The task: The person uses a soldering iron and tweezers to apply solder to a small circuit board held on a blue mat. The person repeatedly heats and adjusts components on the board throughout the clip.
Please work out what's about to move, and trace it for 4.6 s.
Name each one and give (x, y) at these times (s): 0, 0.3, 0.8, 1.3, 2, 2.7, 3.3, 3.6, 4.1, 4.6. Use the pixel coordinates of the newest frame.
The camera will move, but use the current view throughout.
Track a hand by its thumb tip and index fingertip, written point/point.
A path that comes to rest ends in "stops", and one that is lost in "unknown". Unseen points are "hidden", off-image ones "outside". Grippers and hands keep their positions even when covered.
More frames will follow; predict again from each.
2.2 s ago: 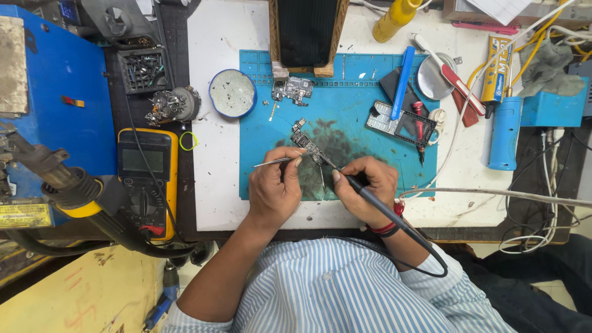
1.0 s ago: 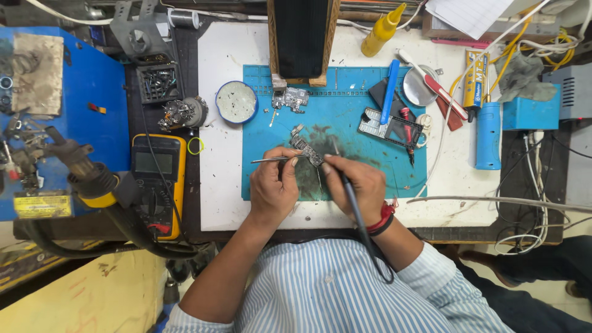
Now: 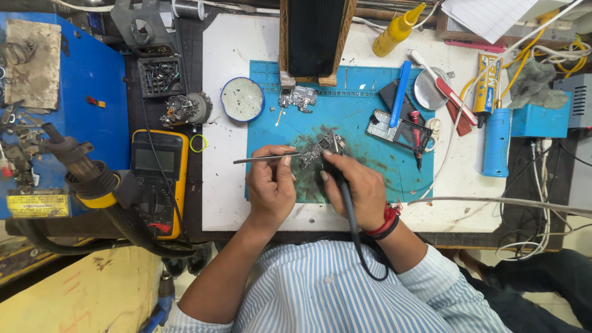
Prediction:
black soldering iron: (348, 198) (344, 186) (362, 193) (365, 203) stops
metal tweezers: (268, 157) (276, 159) (278, 162) stops
left hand: (287, 157)/(281, 151) (294, 158)/(289, 153) (296, 161)/(292, 154) stops
right hand: (325, 176)/(327, 154) (329, 163)/(330, 143) (337, 174)/(340, 166) (329, 178)/(335, 174) stops

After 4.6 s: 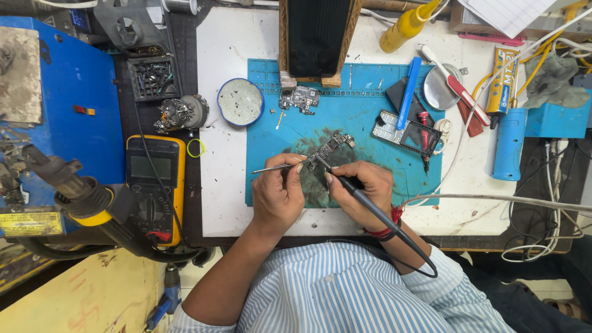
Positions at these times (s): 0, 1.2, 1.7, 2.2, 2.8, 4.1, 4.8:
black soldering iron: (366, 202) (369, 205) (370, 205) (370, 205) (348, 190) (375, 201) (376, 200)
long narrow circuit board: (329, 148) (329, 148) (329, 148) (329, 148) (322, 157) (330, 160) (330, 160)
right hand: (331, 175)/(336, 170) (333, 177)/(342, 176) (332, 178)/(340, 176) (334, 178)/(342, 176) (332, 164)/(332, 146) (334, 175)/(341, 172) (334, 175)/(342, 172)

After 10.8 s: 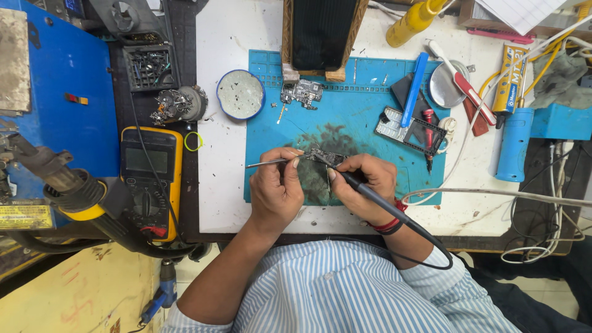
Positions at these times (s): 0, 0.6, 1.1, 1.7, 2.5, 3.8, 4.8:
black soldering iron: (376, 197) (375, 197) (376, 197) (390, 187) (350, 169) (363, 186) (389, 190)
metal tweezers: (275, 161) (275, 161) (275, 160) (274, 152) (275, 147) (217, 119) (266, 155)
long narrow circuit board: (330, 158) (330, 158) (330, 158) (330, 158) (316, 145) stops
left hand: (295, 159)/(290, 152) (295, 159)/(289, 152) (295, 159)/(290, 152) (294, 151)/(288, 144) (289, 148)/(286, 143) (234, 111)/(225, 108) (289, 153)/(283, 150)
right hand: (332, 171)/(341, 168) (332, 171)/(342, 169) (333, 170)/(342, 169) (347, 151)/(356, 150) (339, 139)/(330, 121) (328, 156)/(329, 145) (354, 168)/(358, 157)

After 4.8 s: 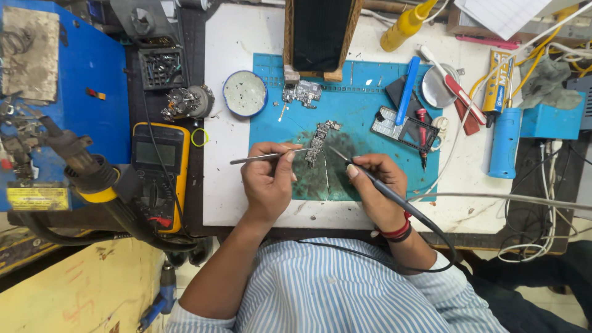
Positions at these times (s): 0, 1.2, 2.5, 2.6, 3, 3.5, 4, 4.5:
black soldering iron: (387, 191) (375, 202) stops
right hand: (353, 169)/(356, 158) (333, 178)/(340, 176) stops

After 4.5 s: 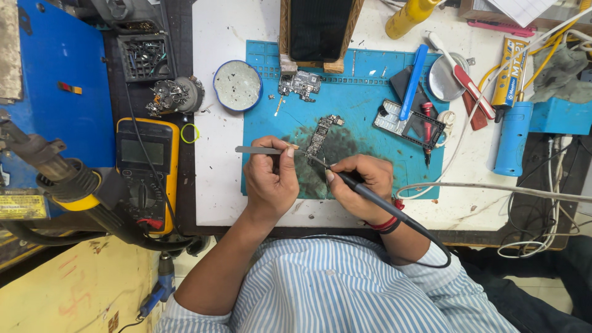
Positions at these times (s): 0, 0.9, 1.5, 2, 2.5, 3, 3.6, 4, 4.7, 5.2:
black soldering iron: (373, 197) (376, 198) (375, 197) (376, 197) (376, 191) (334, 177) (348, 181) (373, 188) (368, 187) (367, 186)
metal tweezers: (268, 151) (270, 151) (269, 151) (269, 151) (270, 148) (252, 138) (267, 140) (274, 147) stops
long narrow circuit board: (319, 137) (319, 137) (319, 137) (319, 137) (319, 137) (325, 126) (318, 141) (323, 146) stops
left hand: (291, 148)/(281, 146) (291, 148)/(282, 145) (291, 149)/(282, 147) (291, 149)/(282, 146) (291, 147)/(281, 144) (273, 135)/(263, 130) (289, 138)/(281, 133) (295, 143)/(290, 140) stops
right hand: (331, 172)/(337, 168) (333, 172)/(338, 168) (333, 172)/(338, 169) (333, 172)/(338, 169) (336, 164)/(340, 158) (327, 155)/(315, 132) (328, 155)/(337, 133) (337, 159)/(345, 157) (332, 161)/(338, 157) (331, 158)/(338, 155)

